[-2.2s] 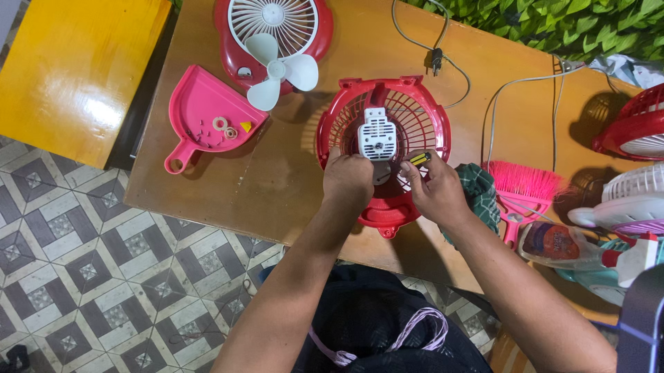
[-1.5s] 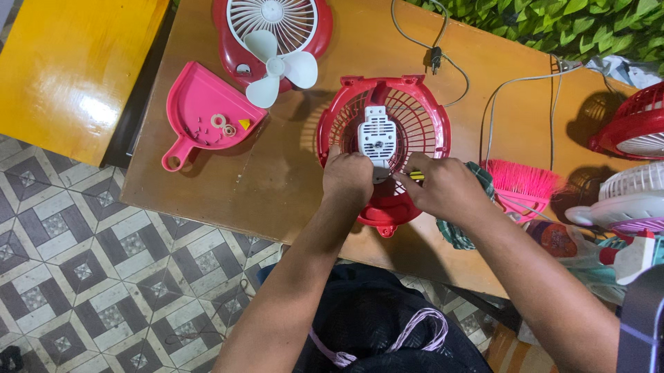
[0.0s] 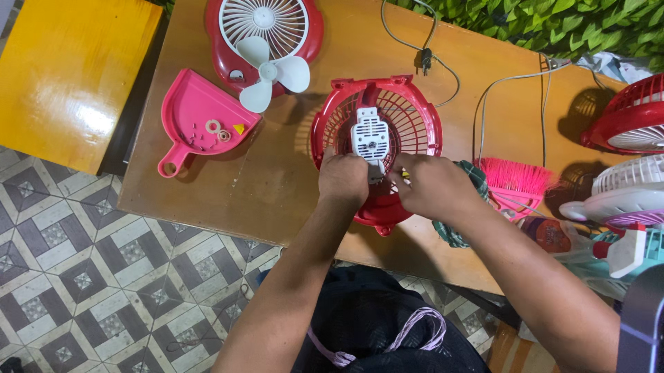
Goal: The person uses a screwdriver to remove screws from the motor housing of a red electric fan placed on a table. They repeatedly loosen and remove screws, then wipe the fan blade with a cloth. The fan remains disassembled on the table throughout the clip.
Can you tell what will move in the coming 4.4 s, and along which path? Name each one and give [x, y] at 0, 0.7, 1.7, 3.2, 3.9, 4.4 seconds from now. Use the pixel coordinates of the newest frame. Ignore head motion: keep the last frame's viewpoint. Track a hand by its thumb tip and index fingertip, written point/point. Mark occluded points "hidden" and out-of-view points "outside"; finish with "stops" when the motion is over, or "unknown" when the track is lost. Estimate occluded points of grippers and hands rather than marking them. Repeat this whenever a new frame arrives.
yellow and black screwdriver: [405, 175] [409, 165] [381, 182] hidden hidden [405, 155]
right hand: [397, 179]/[399, 173] [398, 174]/[403, 168] [389, 182]/[381, 177] [378, 194]/[379, 178] [375, 191]/[382, 182] [395, 157]/[403, 152]

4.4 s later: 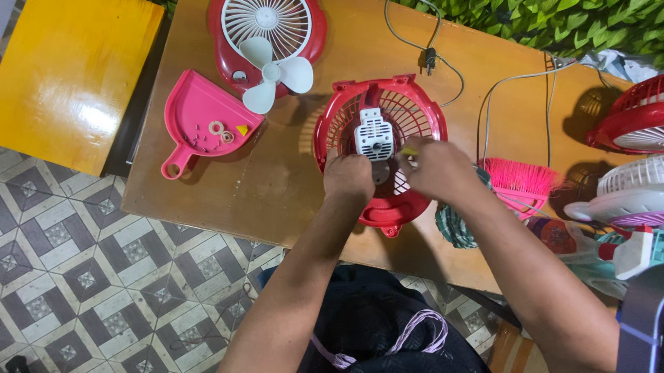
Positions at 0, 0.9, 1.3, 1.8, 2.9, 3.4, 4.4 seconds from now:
yellow and black screwdriver: [410, 155] [458, 178] [458, 177] [455, 179] [435, 171] [430, 173] [416, 183]
left hand: [360, 178]/[361, 179] [377, 177]/[380, 179] [385, 173]/[384, 174] [379, 174]/[379, 174] [352, 183]/[347, 186] stops
right hand: [399, 158]/[408, 152] [455, 174]/[452, 173] [456, 174]/[452, 173] [450, 175]/[447, 175] [430, 169]/[430, 168] [423, 171]/[425, 170] [404, 184]/[413, 180]

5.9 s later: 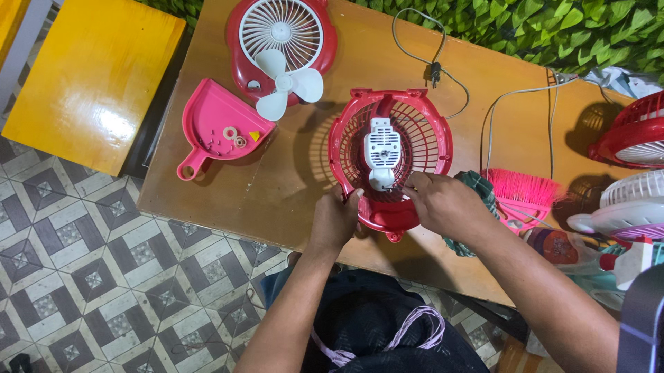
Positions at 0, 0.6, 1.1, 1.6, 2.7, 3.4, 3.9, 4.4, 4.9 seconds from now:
left hand: [361, 191]/[359, 194] [362, 190]/[360, 195] [360, 189]/[360, 192] [359, 190]/[358, 193] [355, 188]/[355, 192] [370, 187]/[370, 185] [373, 188]/[371, 186] [380, 187]/[375, 187] [381, 187]/[373, 186]
right hand: [408, 192]/[413, 185] [407, 192]/[411, 187] [406, 187]/[412, 175] [407, 171]/[423, 178] [418, 198]/[408, 187] [412, 193]/[407, 180] [411, 193]/[411, 183] [414, 195]/[415, 189] [402, 188]/[402, 174]

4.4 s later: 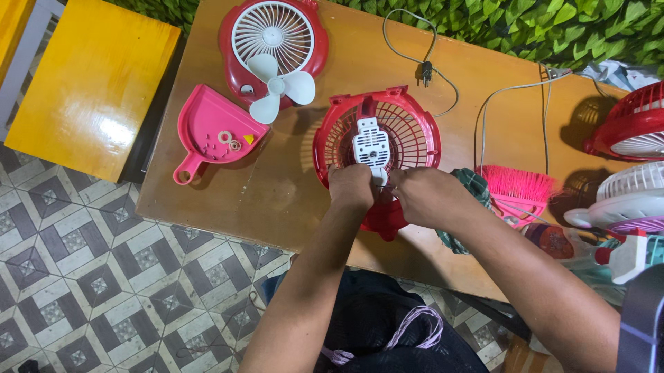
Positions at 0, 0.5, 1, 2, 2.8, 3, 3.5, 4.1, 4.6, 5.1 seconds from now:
yellow and black screwdriver: [394, 188] hidden hidden [399, 174] hidden hidden hidden hidden hidden [390, 163]
left hand: [371, 188]/[367, 187] [372, 188]/[365, 187] [365, 185]/[363, 186] [367, 172]/[367, 169] [349, 175]/[356, 204] [349, 177]/[357, 203] [347, 177]/[356, 199] [353, 180]/[353, 200] [312, 180]/[313, 181] [206, 287]/[213, 305]
right hand: [402, 195]/[404, 189] [390, 188]/[390, 174] [387, 192]/[387, 181] [401, 184]/[410, 177] [394, 177]/[395, 175] [395, 167]/[401, 175] [395, 188]/[383, 174] [392, 179]/[397, 169] [397, 171]/[402, 157] [394, 176]/[398, 158]

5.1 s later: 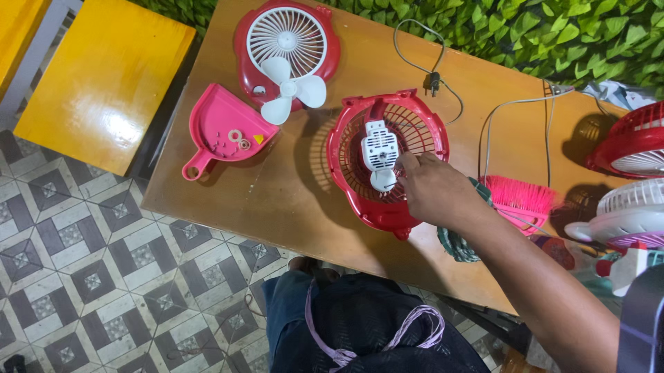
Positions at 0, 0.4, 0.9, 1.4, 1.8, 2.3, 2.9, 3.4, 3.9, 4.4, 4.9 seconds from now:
red fan housing with white motor: [387, 162] [383, 164] [382, 165] [387, 162] [390, 155] [394, 157] [395, 153] [398, 151] [400, 158] stops
yellow and black screwdriver: [398, 170] [404, 174] [410, 179] [431, 156] [386, 176] [380, 184] [434, 169] [484, 201] [319, 157] [235, 134] [224, 135]
left hand: [213, 287]/[218, 306] [235, 294]/[234, 317] [353, 203]/[342, 211] [358, 187]/[349, 209] [355, 182]/[349, 196] [356, 183]/[350, 197] [351, 167]/[339, 176] [350, 172]/[344, 165] [282, 189]/[284, 189] [281, 199]/[275, 199] [279, 205]/[279, 198]
right hand: [401, 183]/[406, 166] [392, 176]/[402, 164] [404, 182]/[408, 168] [414, 155]/[416, 153] [383, 188]/[391, 176] [385, 190]/[386, 181] [423, 175]/[430, 164] [460, 199]/[460, 198] [308, 168]/[315, 156] [225, 140]/[234, 135] [220, 142]/[233, 135]

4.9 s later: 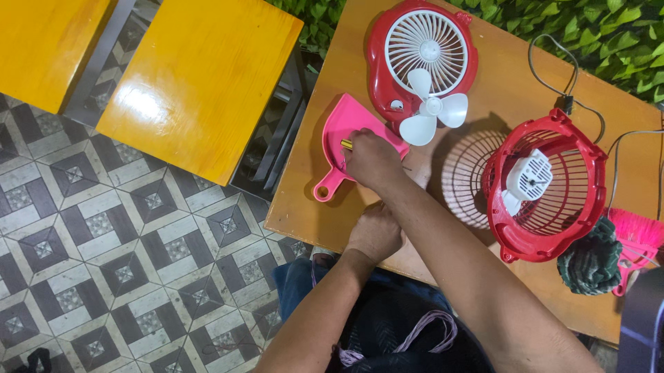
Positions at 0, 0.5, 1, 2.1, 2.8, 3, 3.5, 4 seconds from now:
red fan housing with white motor: [545, 188] [545, 188] [545, 188] [498, 181] [496, 189] [489, 185] [486, 184] [482, 183]
yellow and black screwdriver: [348, 145] [410, 150] [623, 275] [622, 249] [542, 187] [544, 184] [583, 178] [575, 183]
left hand: [400, 223]/[399, 216] [400, 218]/[394, 217] [406, 216]/[396, 215] [446, 177]/[441, 170] [501, 212]/[511, 185] [520, 196]/[527, 187] [563, 175]/[558, 169] [557, 174]/[552, 168]
right hand: [345, 153]/[355, 146] [391, 159]/[401, 153] [601, 263]/[597, 257] [594, 236]/[588, 237] [552, 195]/[531, 181] [552, 191]/[539, 178] [565, 172]/[562, 172] [564, 178]/[554, 176]

